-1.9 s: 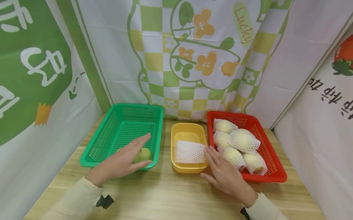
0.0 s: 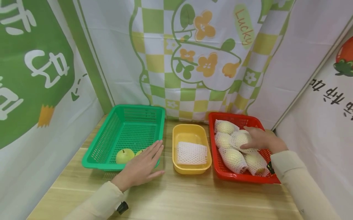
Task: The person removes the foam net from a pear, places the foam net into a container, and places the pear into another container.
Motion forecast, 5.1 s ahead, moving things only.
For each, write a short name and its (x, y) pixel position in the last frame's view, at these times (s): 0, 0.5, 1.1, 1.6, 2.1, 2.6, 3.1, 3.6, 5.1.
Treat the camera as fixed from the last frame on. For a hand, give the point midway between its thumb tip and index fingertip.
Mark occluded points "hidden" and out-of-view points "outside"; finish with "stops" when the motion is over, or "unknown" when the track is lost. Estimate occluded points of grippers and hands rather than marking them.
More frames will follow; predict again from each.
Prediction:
yellow-green pear: (242, 140) (241, 141) (241, 134) (225, 141) (200, 177) (189, 193) (191, 190) (190, 189) (188, 189)
white foam net: (241, 140) (239, 141) (239, 134) (222, 141) (197, 177) (186, 193) (191, 191) stops
right hand: (235, 137) (234, 142) (234, 136) (218, 141) (194, 174) (184, 191) (190, 187) stops

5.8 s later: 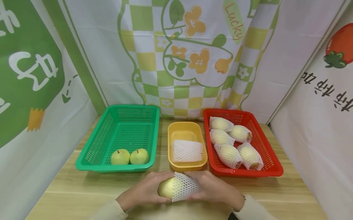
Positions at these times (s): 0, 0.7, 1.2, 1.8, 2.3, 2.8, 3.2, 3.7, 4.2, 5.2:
yellow-green pear: (172, 187) (164, 188) (166, 188) (166, 188) (166, 189) (166, 188) (166, 189) (165, 190) (153, 173) (107, 143)
white foam net: (184, 186) (195, 180) (191, 135) (188, 130) (187, 133) stops
left hand: (170, 185) (163, 185) (164, 185) (164, 185) (164, 185) (164, 186) (165, 187) (162, 189) (154, 172) (109, 142)
right hand: (179, 183) (191, 177) (188, 136) (181, 129) (182, 122) (192, 123) (199, 145) (197, 156) stops

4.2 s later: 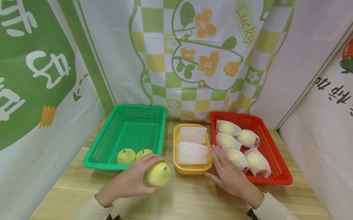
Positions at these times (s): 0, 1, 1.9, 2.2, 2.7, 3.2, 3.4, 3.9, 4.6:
yellow-green pear: (158, 174) (114, 142) (117, 148) stops
left hand: (158, 173) (116, 141) (116, 146) (120, 134) (153, 149) (162, 158) (162, 158) unknown
right hand: (202, 160) (202, 160) (203, 160) (203, 160) (203, 160) (203, 159) (210, 151) (225, 151) (227, 159)

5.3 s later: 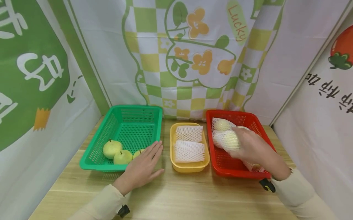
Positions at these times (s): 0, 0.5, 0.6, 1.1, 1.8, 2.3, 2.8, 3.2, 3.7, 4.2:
yellow-green pear: (231, 141) (202, 162) (194, 168) (182, 187) (185, 187) (185, 186) (185, 187) (182, 186) (175, 187) (173, 188)
white foam net: (228, 141) (199, 161) (192, 168) (179, 188) (184, 188) (185, 186) (186, 188) (186, 186) (186, 187) (184, 189)
right hand: (224, 140) (196, 160) (190, 166) (176, 183) (183, 185) (182, 183) (182, 183) (184, 185) (184, 187) (179, 188)

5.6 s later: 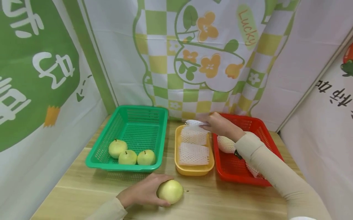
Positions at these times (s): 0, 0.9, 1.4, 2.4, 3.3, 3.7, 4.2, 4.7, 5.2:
yellow-green pear: (170, 192) (171, 193) (171, 193) (171, 193) (171, 195) (171, 191) (148, 145) (139, 138) (137, 141)
white foam net: (196, 125) (191, 141) (191, 142) (193, 139) stops
left hand: (168, 189) (168, 190) (168, 190) (169, 189) (168, 194) (170, 189) (149, 146) (140, 138) (139, 141)
right hand: (193, 126) (187, 145) (189, 148) (197, 142) (204, 161) stops

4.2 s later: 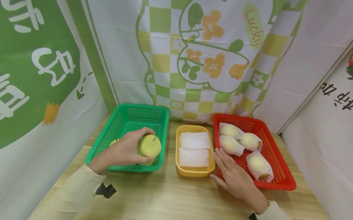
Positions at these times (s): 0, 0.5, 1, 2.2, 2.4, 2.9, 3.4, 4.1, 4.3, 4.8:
yellow-green pear: (149, 146) (140, 137) (138, 140) (139, 144) stops
pear in white foam net: (260, 167) (260, 167) (260, 167) (260, 167) (260, 167) (260, 167) (258, 164) (255, 162) (255, 156) (232, 149)
left hand: (150, 147) (141, 138) (140, 140) (162, 153) (164, 158) (166, 161) unknown
right hand: (206, 163) (206, 163) (206, 163) (207, 163) (207, 163) (210, 161) (248, 153) (246, 160) (246, 156) (224, 148)

